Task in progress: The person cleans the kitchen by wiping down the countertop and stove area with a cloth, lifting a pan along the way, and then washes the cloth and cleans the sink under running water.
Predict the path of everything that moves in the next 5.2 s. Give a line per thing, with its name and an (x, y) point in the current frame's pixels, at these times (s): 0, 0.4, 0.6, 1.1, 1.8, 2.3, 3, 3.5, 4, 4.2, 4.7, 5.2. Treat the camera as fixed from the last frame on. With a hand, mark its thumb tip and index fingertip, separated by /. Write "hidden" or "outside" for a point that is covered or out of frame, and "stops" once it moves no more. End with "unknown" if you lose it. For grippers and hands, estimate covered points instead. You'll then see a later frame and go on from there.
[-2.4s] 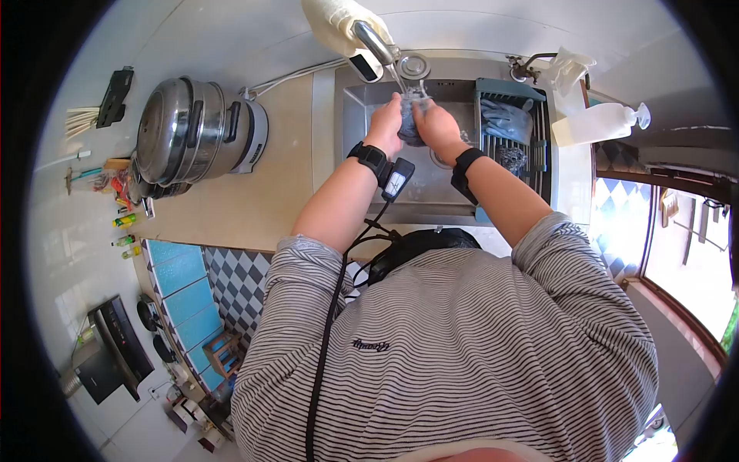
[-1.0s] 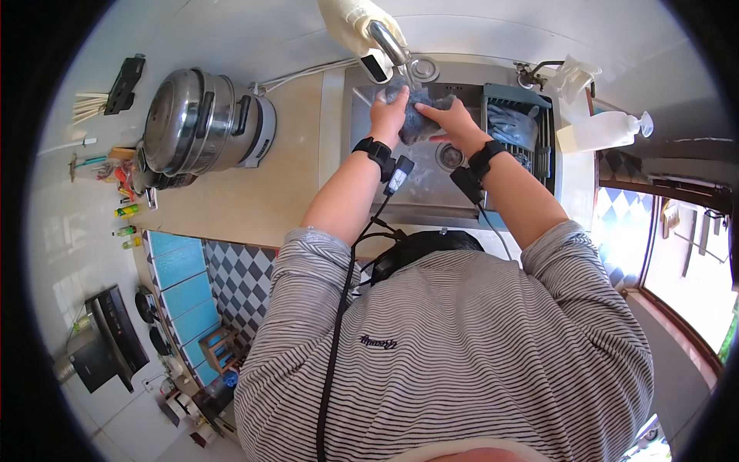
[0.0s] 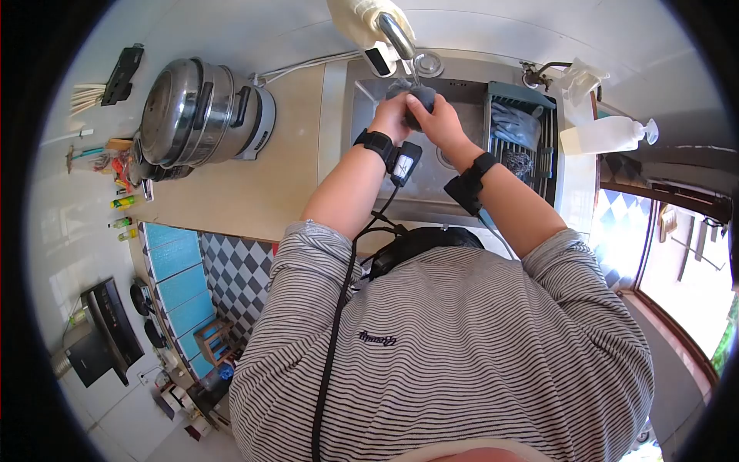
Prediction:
gray cleaning cloth: (416, 102) (425, 107) (427, 117) (422, 109) (424, 113) (421, 98) (421, 110) (426, 117) (430, 100) (426, 103) (426, 105) (424, 113)
left hand: (412, 90)/(416, 88) (421, 101)/(417, 88) (428, 109)/(426, 92) (418, 88)/(419, 95) (424, 87)/(420, 88) (411, 93)/(391, 82) (418, 89)/(405, 86) (428, 92)/(420, 91) (412, 91)/(392, 90) (409, 94)/(401, 91) (412, 92)/(410, 84) (414, 89)/(426, 98)
right hand: (410, 97)/(425, 99) (432, 98)/(429, 110) (430, 103)/(421, 117) (423, 117)/(425, 110) (420, 98)/(424, 101) (434, 93)/(433, 87) (418, 93)/(417, 88) (428, 95)/(422, 105) (434, 102)/(429, 92) (429, 102)/(429, 102) (433, 106)/(439, 108) (421, 108)/(417, 97)

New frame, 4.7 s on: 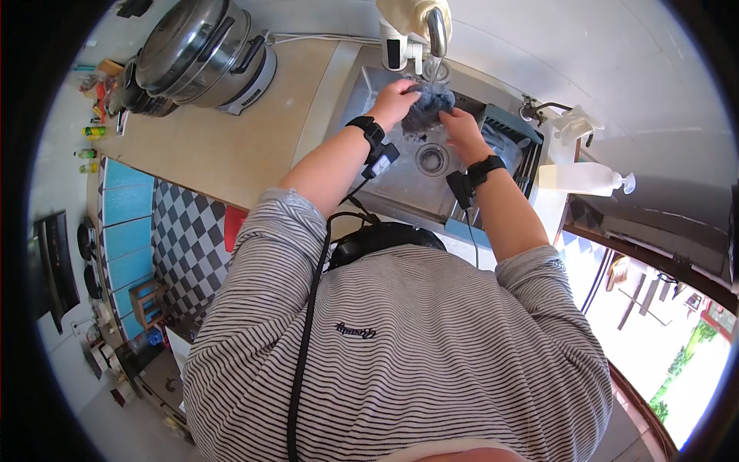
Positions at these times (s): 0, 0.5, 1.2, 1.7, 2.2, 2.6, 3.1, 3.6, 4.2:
gray cleaning cloth: (428, 106) (426, 112) (420, 118) (433, 122) (424, 122) (419, 111) (426, 126) (425, 128) (425, 150)
left hand: (420, 90)/(420, 83) (423, 88)/(431, 100) (418, 92)/(428, 101) (418, 79)/(416, 82) (407, 50)/(412, 53) (420, 88)/(417, 98) (420, 103)/(426, 108) (427, 101)/(422, 110) (441, 133)/(431, 129)
right hand: (435, 109)/(438, 113) (427, 106)/(425, 95) (439, 101)/(427, 103) (439, 116)/(444, 105) (424, 115)/(435, 102) (424, 101)/(432, 100) (428, 119)/(440, 108) (439, 114)/(433, 120) (428, 135)/(416, 138)

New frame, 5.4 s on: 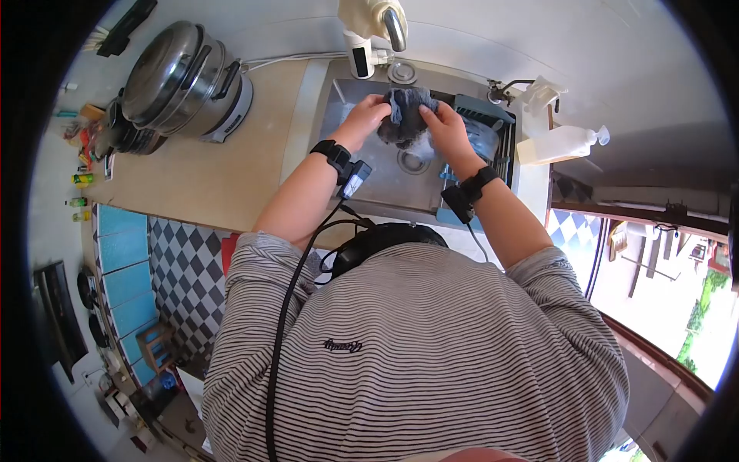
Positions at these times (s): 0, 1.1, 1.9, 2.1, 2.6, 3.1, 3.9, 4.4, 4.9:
gray cleaning cloth: (408, 115) (399, 122) (397, 138) (401, 132) (392, 121) (395, 135) (409, 118) (394, 112) (395, 104)
left hand: (393, 103)/(395, 101) (387, 95)/(392, 104) (366, 131)/(360, 107) (364, 126)/(351, 118) (386, 99)/(395, 104) (395, 89)/(416, 114) (388, 67)/(393, 52) (389, 83)/(388, 67) (387, 79)/(398, 92)
right hand: (422, 106)/(420, 105) (429, 105)/(420, 112) (440, 135)/(442, 127) (434, 106)/(425, 112) (390, 109)/(390, 106) (402, 98)/(391, 105) (418, 95)/(413, 100) (407, 88)/(400, 94) (396, 82)/(400, 79)

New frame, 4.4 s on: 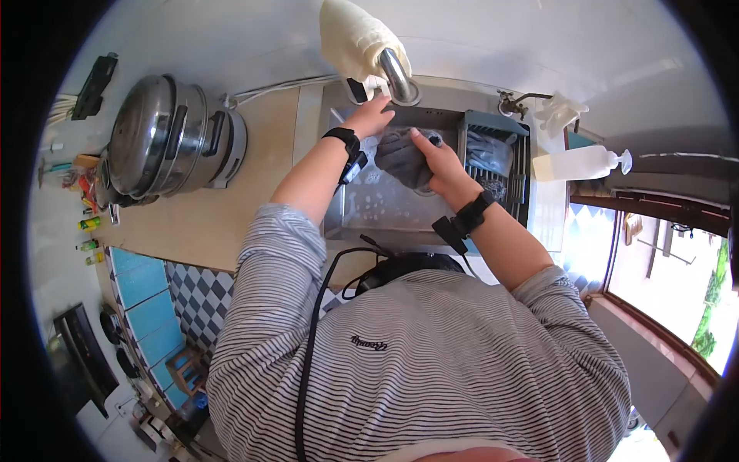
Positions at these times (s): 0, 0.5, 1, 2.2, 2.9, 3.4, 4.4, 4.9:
gray cleaning cloth: (404, 156) (403, 146) (406, 130) (400, 136) (400, 119) (396, 132) (404, 137) (413, 145)
left hand: (393, 112)/(389, 92) (392, 118)/(405, 128) (409, 116)/(402, 92) (387, 113)/(390, 113) (390, 90)/(406, 92) (380, 116)/(393, 124) (402, 102)/(403, 107) (423, 120)/(412, 119)
right hand: (416, 128)/(408, 133) (403, 125)/(407, 114) (414, 129)/(420, 118) (423, 109)/(431, 114) (405, 147)/(421, 104) (410, 133)/(408, 113) (411, 121)/(413, 117) (420, 125)/(408, 143)

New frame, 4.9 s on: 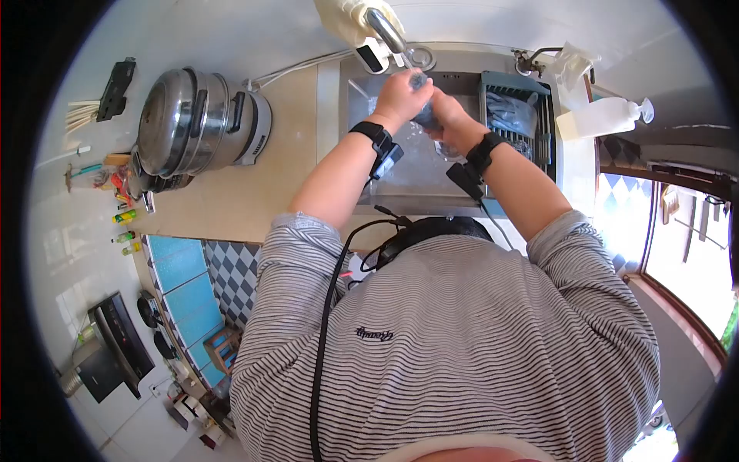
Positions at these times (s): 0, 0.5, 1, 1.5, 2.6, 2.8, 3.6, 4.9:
gray cleaning cloth: (423, 102) (417, 88) (414, 87) (422, 100) (511, 64) (492, 62) (478, 58) (559, 204)
teal drain rack holding gloves and scourer: (516, 134) (516, 134) (516, 134) (516, 134) (516, 134) (516, 134) (516, 134) (503, 150)
left hand: (428, 76)/(419, 77) (409, 68)/(406, 69) (386, 50)/(402, 60) (428, 95)/(432, 89) (384, 158)/(384, 155) (379, 168)/(379, 168) (366, 178)/(370, 178) (473, 143)/(468, 142)
right hand: (428, 82)/(419, 101) (431, 91)/(428, 75) (408, 95)/(438, 67) (440, 95)/(425, 71) (505, 72)/(504, 53) (497, 71)/(491, 53) (487, 64)/(474, 48) (570, 202)/(575, 178)

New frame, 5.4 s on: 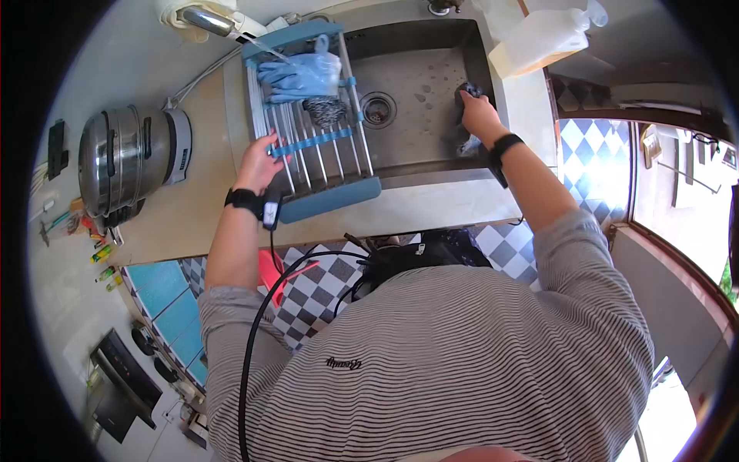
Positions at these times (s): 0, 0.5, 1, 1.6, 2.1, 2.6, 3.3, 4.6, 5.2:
gray cleaning cloth: (468, 113) (409, 93) (451, 58) (447, 59) (440, 145) (334, 146) (311, 138) (434, 80) (422, 148)
teal drain rack holding gloves and scourer: (312, 121) (252, 178) (252, 165) (253, 174) (240, 185) (238, 185) (237, 193) (243, 181) (227, 223)
left hand: (273, 132)/(277, 130) (227, 216)/(231, 208) (228, 213)/(231, 205) (230, 218)/(233, 206) (229, 229)/(232, 216) (232, 233)/(235, 224) (237, 243)/(238, 230) (229, 233)/(233, 223) (228, 261)/(231, 250)
right hand: (468, 107)/(463, 90) (404, 108)/(409, 91) (443, 70)/(445, 55) (445, 71)/(442, 65) (437, 147)/(441, 146) (353, 148)/(334, 151) (319, 149)/(316, 145) (438, 87)/(428, 76) (419, 140)/(412, 146)

